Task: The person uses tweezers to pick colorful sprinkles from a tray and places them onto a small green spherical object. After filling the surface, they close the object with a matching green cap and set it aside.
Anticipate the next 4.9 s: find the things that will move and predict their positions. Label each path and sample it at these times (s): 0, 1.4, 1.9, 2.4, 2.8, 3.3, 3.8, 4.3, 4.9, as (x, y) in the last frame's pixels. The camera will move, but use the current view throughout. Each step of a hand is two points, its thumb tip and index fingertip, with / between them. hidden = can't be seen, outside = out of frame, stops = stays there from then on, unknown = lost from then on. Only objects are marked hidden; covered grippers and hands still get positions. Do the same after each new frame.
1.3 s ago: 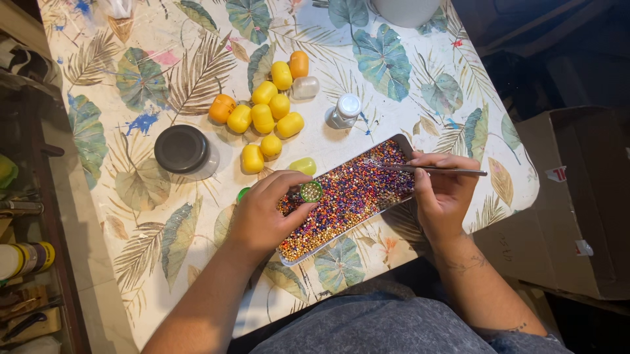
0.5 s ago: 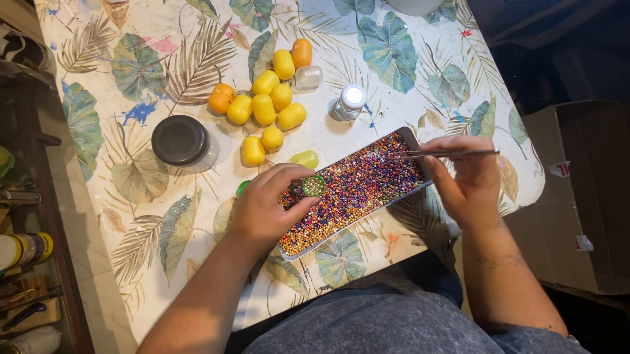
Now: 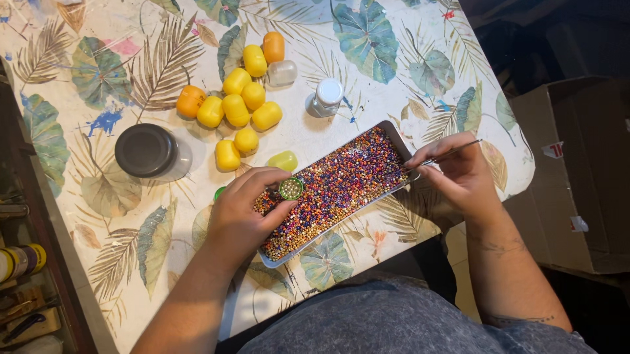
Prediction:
small green cup of gold beads: (290, 189) (347, 187) (328, 180) stops
metal tweezers: (436, 158) (425, 174) (438, 165) (432, 170) stops
left hand: (293, 200)/(290, 172) (345, 198)/(353, 171) (326, 191)/(334, 165) stops
right hand: (419, 170)/(437, 152) (406, 185)/(437, 168) (425, 174)/(442, 158) (419, 176)/(434, 162) (422, 174)/(438, 159) (419, 174)/(435, 161) stops

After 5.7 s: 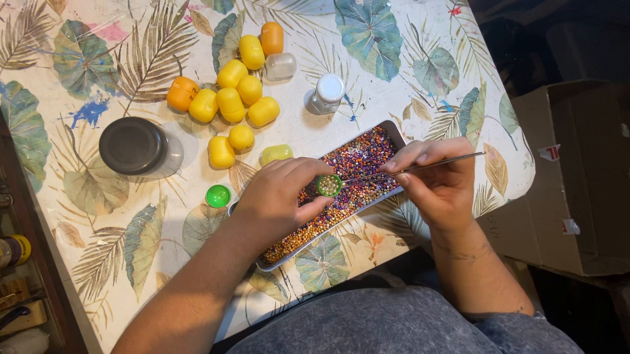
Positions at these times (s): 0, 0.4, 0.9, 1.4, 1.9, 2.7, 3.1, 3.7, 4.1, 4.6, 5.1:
metal tweezers: (418, 167) (429, 161) (414, 173) (412, 173) (413, 172) (421, 167) (413, 172) (420, 165) (435, 162) (396, 158) (393, 159)
right hand: (398, 176)/(425, 163) (409, 173)/(431, 159) (407, 183)/(411, 173) (405, 184)/(410, 174) (406, 183)/(412, 171) (411, 180)/(419, 166) (404, 184)/(410, 172) (405, 177)/(426, 161) (417, 172)/(439, 159) (385, 163)/(401, 155) (383, 162)/(400, 154)

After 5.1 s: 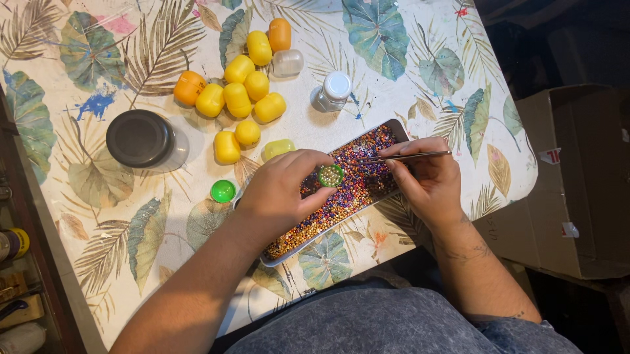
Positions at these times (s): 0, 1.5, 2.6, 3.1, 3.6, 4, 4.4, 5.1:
metal tweezers: (399, 157) (431, 171) (438, 158) (406, 170) (436, 145) (454, 153) (456, 159) (440, 171)
right hand: (389, 161)/(406, 153) (424, 179)/(432, 162) (423, 169)/(447, 151) (378, 177)/(407, 163) (434, 148)/(460, 128) (446, 156)/(474, 147) (447, 164)/(464, 151) (428, 177)/(441, 161)

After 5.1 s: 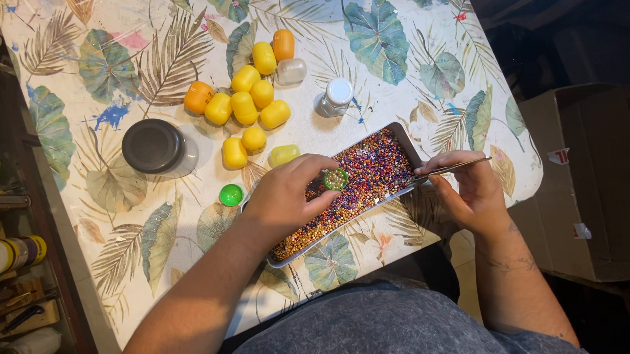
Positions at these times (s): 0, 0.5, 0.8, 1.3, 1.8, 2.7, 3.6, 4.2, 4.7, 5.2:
metal tweezers: (441, 172) (441, 173) (440, 174) (455, 164) (419, 169) (436, 171) (440, 177) (448, 177) (440, 181) (446, 195)
right hand: (429, 179)/(442, 163) (427, 179)/(441, 165) (427, 179)/(441, 167) (440, 172)/(466, 159) (403, 178)/(425, 164) (429, 178)/(424, 167) (422, 177)/(434, 174) (426, 172)/(440, 175) (419, 176)/(429, 178) (425, 190)/(435, 193)

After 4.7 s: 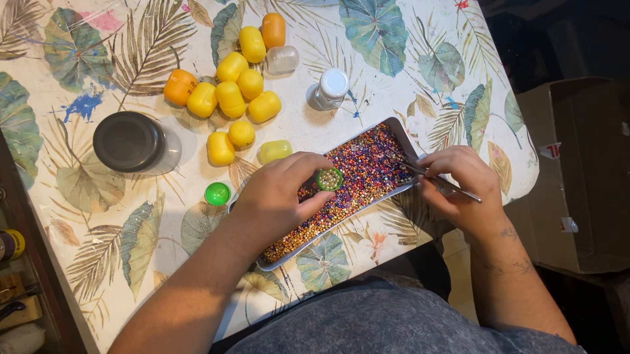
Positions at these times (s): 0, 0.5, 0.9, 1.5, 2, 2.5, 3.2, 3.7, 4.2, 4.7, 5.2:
small green cup of gold beads: (330, 179) (329, 179) (329, 179) (328, 179) (328, 179) (328, 178) (329, 178) (329, 178) (327, 174) (291, 163) (261, 188)
metal tweezers: (437, 180) (442, 195) (426, 188) (411, 179) (426, 186) (413, 198) (405, 204) (424, 192) (391, 218) (417, 179) (365, 217)
left hand: (325, 190)/(332, 163) (325, 190)/(334, 164) (324, 190)/(332, 163) (323, 192)/(332, 164) (324, 190)/(332, 164) (324, 190)/(332, 164) (325, 190)/(333, 163) (326, 188)/(333, 161) (328, 184)/(330, 157) (292, 179)/(289, 144) (270, 200)/(253, 172)
right hand: (416, 174)/(426, 178) (421, 189)/(431, 193) (406, 183)/(408, 182) (396, 176)/(398, 175) (406, 182)/(412, 180) (407, 201)/(414, 201) (390, 203)/(399, 204) (408, 190)/(417, 189) (373, 217)/(377, 217) (403, 174)/(410, 177) (353, 214)/(358, 214)

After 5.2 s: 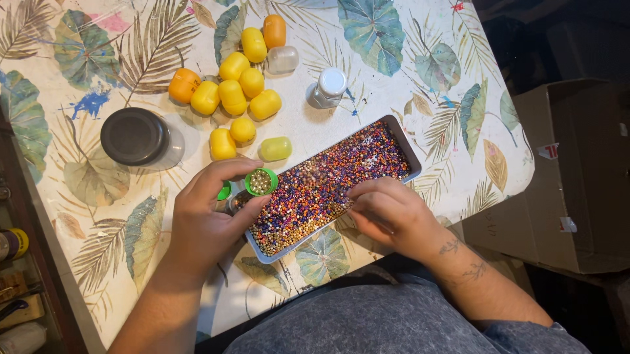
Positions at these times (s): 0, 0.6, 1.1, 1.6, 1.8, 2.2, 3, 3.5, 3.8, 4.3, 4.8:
metal tweezers: (362, 211) (393, 213) (415, 202) (401, 216) (381, 223) (376, 218) (354, 241) (368, 217) (338, 236) (318, 257) (358, 215)
left hand: (269, 195)/(253, 166) (268, 196)/(257, 166) (266, 191)/(256, 165) (268, 192)/(258, 165) (268, 192)/(258, 165) (267, 193)/(258, 165) (267, 193)/(260, 167) (267, 195)/(260, 169) (258, 191)/(250, 164) stops
right hand: (350, 209)/(355, 209) (377, 212)/(382, 211) (400, 198)/(405, 200) (387, 214)/(394, 218) (368, 224)/(372, 226) (368, 220)/(374, 222) (337, 244)/(342, 245) (356, 220)/(361, 220) (326, 237)/(330, 237) (305, 255)/(308, 257) (351, 217)/(355, 217)

